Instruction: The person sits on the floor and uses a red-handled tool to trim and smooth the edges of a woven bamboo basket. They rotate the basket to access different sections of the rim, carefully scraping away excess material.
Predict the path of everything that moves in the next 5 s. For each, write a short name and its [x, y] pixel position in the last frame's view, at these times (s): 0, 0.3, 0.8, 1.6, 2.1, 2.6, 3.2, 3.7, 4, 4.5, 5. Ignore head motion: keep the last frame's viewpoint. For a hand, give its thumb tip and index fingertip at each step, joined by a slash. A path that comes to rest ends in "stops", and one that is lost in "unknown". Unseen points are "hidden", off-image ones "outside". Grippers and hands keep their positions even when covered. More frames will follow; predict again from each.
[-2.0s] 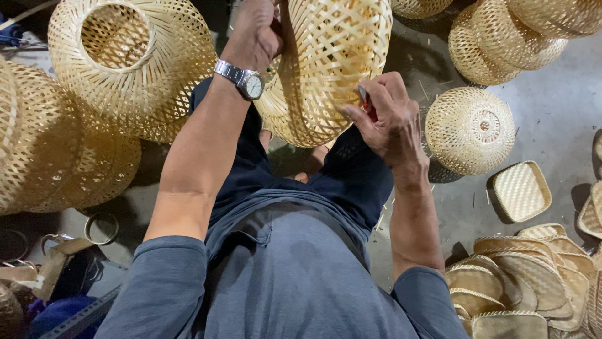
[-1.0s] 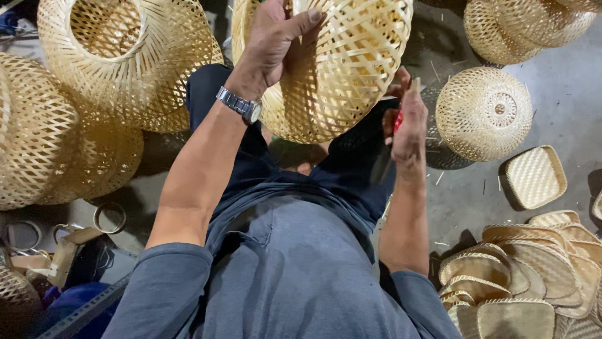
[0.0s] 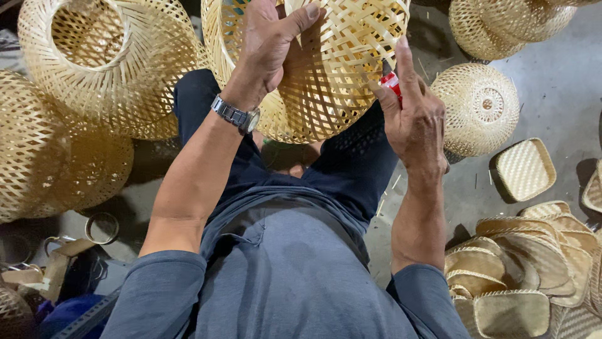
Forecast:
woven bamboo basket: [312, 57] [313, 56] [317, 52] [316, 52] [317, 54] [314, 57] [315, 68] [318, 78] [313, 84] [305, 87] [299, 86]
red-handled knife: [392, 87] [394, 81] [421, 91] [374, 90] [379, 99] [382, 97] [375, 104] [369, 116] [367, 108] [368, 102] [431, 92]
left hand: [312, 16]/outside [311, 13]/outside [281, 2]/outside [285, 8]/outside [284, 14]/outside [272, 13]/[286, 7] [275, 24]/[292, 14] [278, 38]/[295, 37] [276, 41]/[283, 49] [270, 41]/[279, 48] [261, 44]/[270, 52]
right hand: [376, 87]/[404, 46] [387, 79]/[398, 49] [410, 82]/[446, 46] [361, 96]/[375, 54] [361, 105]/[354, 79] [369, 103]/[397, 49] [354, 111]/[359, 75] [350, 125]/[338, 98] [364, 113]/[338, 93] [366, 103]/[348, 80] [446, 62]/[446, 39]

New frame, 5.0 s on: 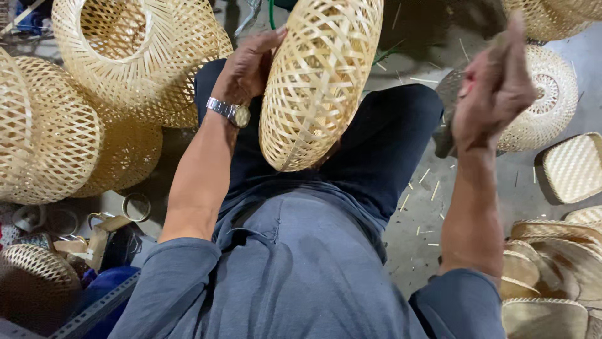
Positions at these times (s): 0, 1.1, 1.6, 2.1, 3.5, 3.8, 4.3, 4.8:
woven bamboo basket: [320, 77] [313, 59] [317, 63] [302, 60] [312, 67] [310, 66] [310, 67] [313, 61]
red-handled knife: [468, 85] [366, 108] [372, 99] [469, 85] [351, 143] [357, 136] [355, 136] [370, 137]
left hand: [279, 33]/[289, 40] [247, 20]/[270, 12] [253, 28]/[283, 16] [234, 30]/[255, 22] [239, 31]/[265, 15] [240, 34]/[261, 17] [247, 41]/[263, 17] [251, 25]/[265, 3]
right hand: [488, 50]/[490, 22] [349, 111]/[382, 51] [357, 105]/[352, 70] [487, 16]/[481, 5] [320, 141]/[337, 96] [321, 137]/[341, 90] [316, 135]/[340, 84] [345, 132]/[364, 85]

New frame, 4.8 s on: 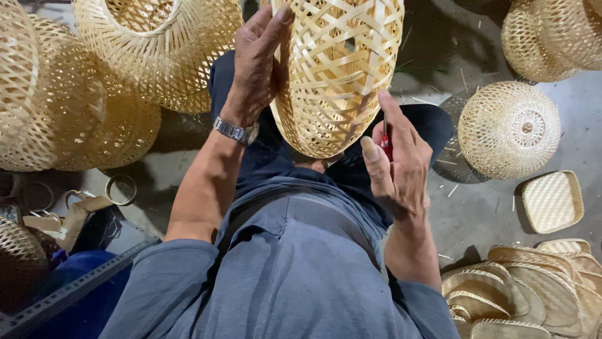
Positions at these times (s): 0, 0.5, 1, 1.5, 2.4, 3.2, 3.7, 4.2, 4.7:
woven bamboo basket: [336, 64] [345, 64] [343, 64] [338, 57] [345, 52] [350, 51] [351, 53] [357, 54] [362, 52]
red-handled knife: [387, 146] [380, 141] [375, 148] [385, 123] [412, 123] [424, 121] [427, 109] [437, 110] [422, 134]
left hand: [282, 17]/outside [304, 19]/[314, 5] [293, 22]/outside [292, 25]/outside [312, 31]/outside [331, 31]/outside [347, 14]/outside [332, 2]/outside [296, 1]/outside
right hand: [361, 138]/[389, 95] [342, 134]/[382, 87] [336, 147]/[380, 94] [375, 127]/[405, 84] [383, 112]/[402, 74] [403, 116]/[450, 83] [405, 109]/[467, 68] [414, 108]/[480, 71] [398, 131]/[463, 87]

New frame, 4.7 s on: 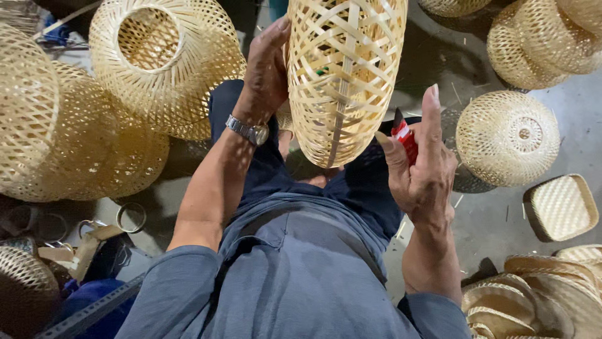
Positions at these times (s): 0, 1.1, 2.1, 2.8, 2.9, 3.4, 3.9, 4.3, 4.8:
woven bamboo basket: [343, 71] [331, 78] [335, 81] [335, 82] [337, 84] [340, 82] [334, 82] [336, 81] [329, 79]
red-handled knife: [404, 137] [395, 138] [390, 124] [384, 123] [383, 123] [388, 120] [382, 124] [383, 124] [390, 121]
left hand: [280, 33]/[305, 14] [265, 45]/[296, 25] [271, 46]/[298, 22] [275, 52]/[300, 25] [277, 52]/[302, 28] [280, 54]/[302, 29] [278, 51]/[299, 25] [290, 53]/[301, 32] [284, 50]/[294, 23]
right hand: [382, 137]/[436, 93] [365, 129]/[389, 86] [371, 123]/[405, 74] [372, 124]/[406, 74] [371, 122]/[405, 74] [377, 119]/[406, 72] [371, 127]/[404, 75] [378, 123]/[405, 64] [380, 122]/[411, 68]

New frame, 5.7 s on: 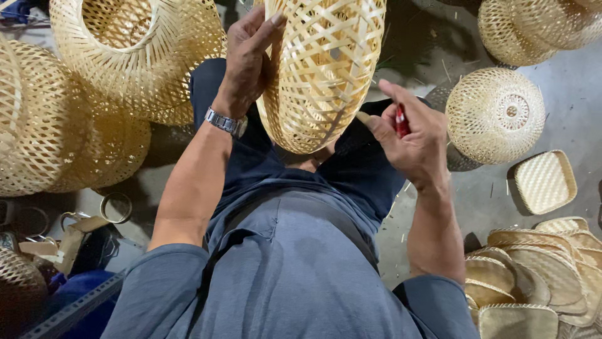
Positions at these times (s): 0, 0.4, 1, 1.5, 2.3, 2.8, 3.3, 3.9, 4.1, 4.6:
woven bamboo basket: [320, 62] [325, 68] [328, 68] [322, 83] [309, 84] [311, 92] [312, 95] [318, 98] stops
red-handled knife: [402, 121] [392, 110] [419, 116] [410, 100] [395, 107] [382, 120] [381, 126] [386, 147] [398, 137] [393, 140]
left hand: [277, 23]/[288, 1] [290, 23]/[301, 11] [277, 20]/[294, 3] [267, 37]/[283, 36] [281, 105]/[262, 54] [290, 115]/[255, 61] [291, 125]/[283, 108] [298, 127]/[297, 114] [294, 129]/[296, 114] [292, 125]/[292, 113]
right hand: [367, 117]/[385, 80] [362, 103]/[371, 88] [379, 104]/[391, 90] [366, 100]/[395, 60] [356, 100]/[371, 67] [336, 124]/[344, 95] [335, 125]/[343, 104] [347, 119]/[353, 105] [362, 112]/[371, 101] [362, 114]/[366, 98]

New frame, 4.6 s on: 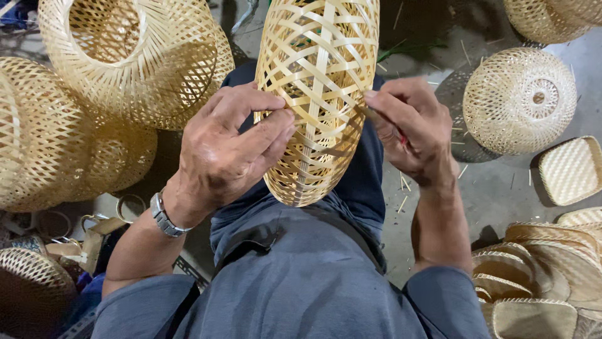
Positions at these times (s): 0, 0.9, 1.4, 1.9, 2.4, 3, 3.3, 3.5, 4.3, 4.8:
woven bamboo basket: [317, 96] [317, 97] [316, 98] [319, 89] [314, 83] [319, 84] [320, 81] [318, 79] [310, 74] [311, 76]
red-handled knife: [404, 140] [400, 141] [376, 135] [398, 131] [395, 125] [417, 111] [391, 104] [386, 115] [373, 143] [372, 141]
left hand: [290, 130]/[288, 118] [288, 126]/[287, 117] [290, 125]/[287, 117] [285, 126]/[269, 104] [304, 128]/[293, 111] [274, 110]/[254, 73] [251, 79]/[273, 62] [239, 61]/[275, 69] [232, 46]/[269, 44] [242, 50]/[269, 44]
right hand: [369, 111]/[372, 95] [361, 122]/[363, 103] [350, 126]/[348, 107] [356, 109]/[362, 96] [354, 98]/[361, 88] [383, 87]/[391, 66] [377, 90]/[377, 62] [364, 100]/[373, 64] [334, 121]/[339, 100] [343, 102]/[351, 96]

